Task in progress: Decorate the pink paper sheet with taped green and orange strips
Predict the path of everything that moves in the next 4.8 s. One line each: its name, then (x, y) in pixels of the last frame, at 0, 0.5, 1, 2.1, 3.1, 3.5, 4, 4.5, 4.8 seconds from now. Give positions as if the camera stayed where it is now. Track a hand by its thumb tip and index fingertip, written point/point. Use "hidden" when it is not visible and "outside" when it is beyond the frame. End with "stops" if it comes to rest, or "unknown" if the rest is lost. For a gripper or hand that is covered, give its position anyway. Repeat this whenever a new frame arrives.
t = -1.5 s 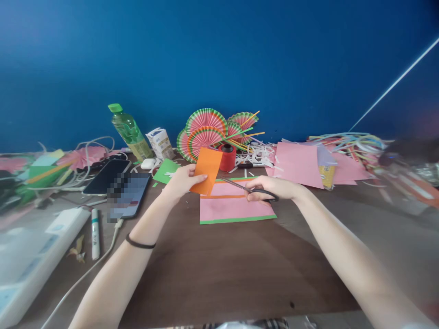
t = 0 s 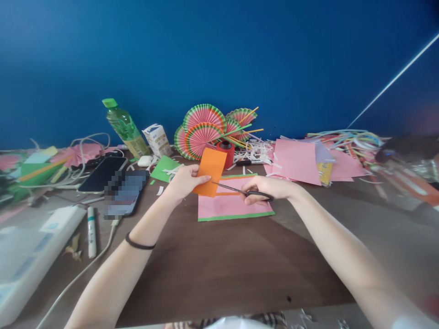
orange paper sheet: (211, 171) (211, 171) (184, 170) (180, 175) stops
black-handled scissors: (242, 191) (243, 191) (255, 186) (271, 179) (277, 186) stops
short orange paper strip: hidden hidden (227, 182) (218, 187) (230, 192) (231, 192) (263, 193) stops
left hand: (213, 178)/(210, 174) (214, 178)/(211, 172) (183, 177)/(182, 172) (216, 186)/(215, 191) (225, 191)/(226, 195) (228, 191)/(228, 194) (211, 183)/(215, 184) stops
right hand: (242, 204)/(251, 205) (244, 203)/(250, 205) (253, 191)/(255, 197) (259, 190)/(266, 187) (232, 192)/(235, 194) (235, 193)/(236, 195) (264, 193)/(269, 193) (261, 191)/(267, 191) (258, 192)/(267, 191)

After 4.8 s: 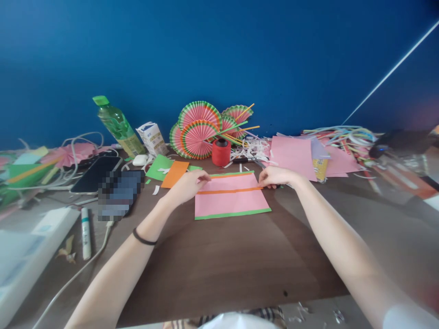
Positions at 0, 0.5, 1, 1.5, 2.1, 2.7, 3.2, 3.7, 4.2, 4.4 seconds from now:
orange paper sheet: (175, 174) (175, 174) (175, 174) (175, 174) (179, 173) (178, 170) (169, 164) (163, 163) (158, 162) (158, 162)
white tape roll: (183, 180) (183, 180) (183, 180) (183, 180) (183, 180) (182, 179) (168, 163) (147, 144) (197, 159) (204, 162)
left hand: (205, 181)/(210, 183) (204, 182)/(209, 183) (203, 182)/(210, 183) (201, 183)/(208, 185) (182, 171)/(187, 173) (182, 186)/(178, 185) (165, 160)/(164, 163) (150, 147)/(149, 146) (198, 165)/(198, 166) (206, 170)/(205, 171)
right hand: (255, 189)/(264, 188) (258, 188)/(264, 187) (255, 189)/(261, 188) (254, 189)/(261, 187) (254, 189)/(260, 186) (256, 183)/(258, 184) (252, 177)/(255, 179) (249, 171)/(257, 174) (238, 157)/(235, 156) (221, 160)/(214, 147)

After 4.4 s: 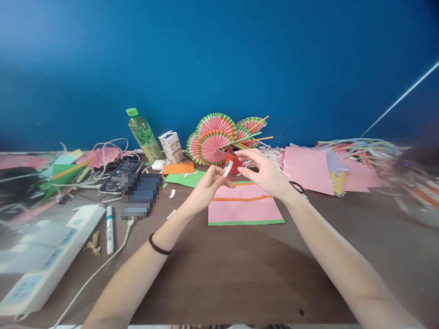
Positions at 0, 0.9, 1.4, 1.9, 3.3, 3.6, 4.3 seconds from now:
white tape roll: (227, 170) (227, 175) (224, 183) (218, 181) (188, 176) (190, 176) (193, 176)
small piece of white tape: hidden hidden hidden (231, 175) (242, 171) (245, 178) (249, 182)
left hand: (226, 177)/(225, 179) (229, 184)/(233, 173) (224, 184)/(224, 192) (219, 181)/(220, 186) (198, 180)/(197, 184) (206, 173)/(206, 176) (238, 185)/(237, 188)
right hand: (241, 169)/(234, 156) (238, 176)/(232, 170) (242, 172)/(245, 174) (242, 172)/(245, 173) (254, 168)/(255, 169) (257, 180)/(256, 178) (265, 189)/(260, 187)

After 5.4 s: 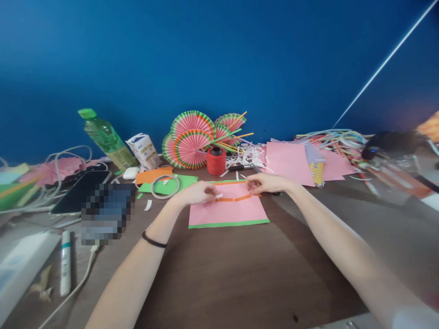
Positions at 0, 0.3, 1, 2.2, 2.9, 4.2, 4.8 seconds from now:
short orange paper strip: (254, 194) (255, 193) (230, 181) stops
small piece of white tape: (219, 196) (220, 195) (232, 177) stops
left hand: (217, 199)/(217, 201) (217, 199)/(217, 201) (232, 179)/(232, 183) (231, 177)/(232, 183) (230, 179)/(231, 183) (233, 179)/(234, 185) (234, 181)/(234, 186)
right hand: (252, 195)/(249, 192) (252, 194)/(252, 192) (235, 172)/(237, 169) stops

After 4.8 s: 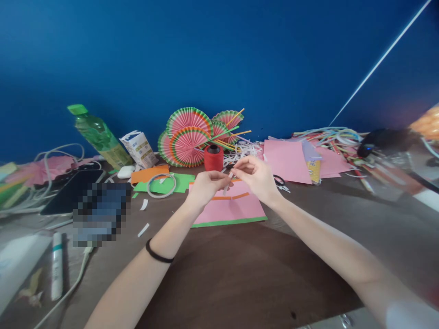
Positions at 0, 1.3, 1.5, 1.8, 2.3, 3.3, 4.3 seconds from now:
short orange paper strip: (229, 177) (230, 177) (232, 175) (232, 174) (227, 173) (246, 161) (246, 161)
short orange paper strip: (240, 196) (240, 196) (240, 196) (240, 196) (240, 196) (245, 197) (248, 191)
left hand: (232, 180)/(232, 184) (231, 181)/(233, 185) (232, 181)/(231, 183) (229, 182)/(231, 178) (224, 180)/(227, 181) (240, 196)/(241, 197) (239, 192)/(249, 188)
right hand: (232, 171)/(236, 169) (232, 171)/(237, 170) (232, 170)/(238, 169) (233, 170)/(236, 166) (228, 170)/(233, 182) (248, 160)/(249, 163) (248, 160)/(250, 162)

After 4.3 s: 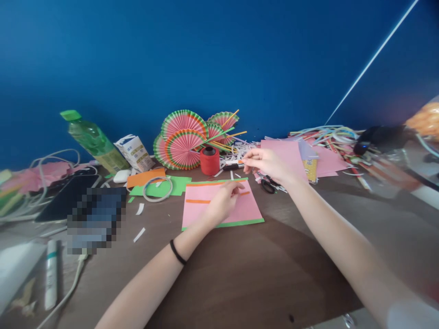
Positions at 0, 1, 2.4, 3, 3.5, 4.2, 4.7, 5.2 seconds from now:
short orange paper strip: (240, 163) (224, 179) (226, 177) (224, 180) (224, 180) stops
short orange paper strip: (243, 193) (216, 179) (219, 179) (218, 180) (218, 180) (218, 180) (217, 181) (219, 184)
left hand: (234, 195)/(244, 190) (214, 180)/(215, 186) (219, 176)/(218, 185) (219, 178)/(220, 187) (218, 179)/(220, 187) (218, 181)/(219, 189) (220, 183)/(220, 190) (220, 184)/(220, 189)
right hand: (241, 162)/(244, 164) (226, 175)/(225, 179) (226, 176)/(226, 178) (225, 178)/(225, 181) (224, 179)/(224, 181) (223, 180)/(224, 183) (222, 180)/(223, 186) (227, 182)/(227, 186)

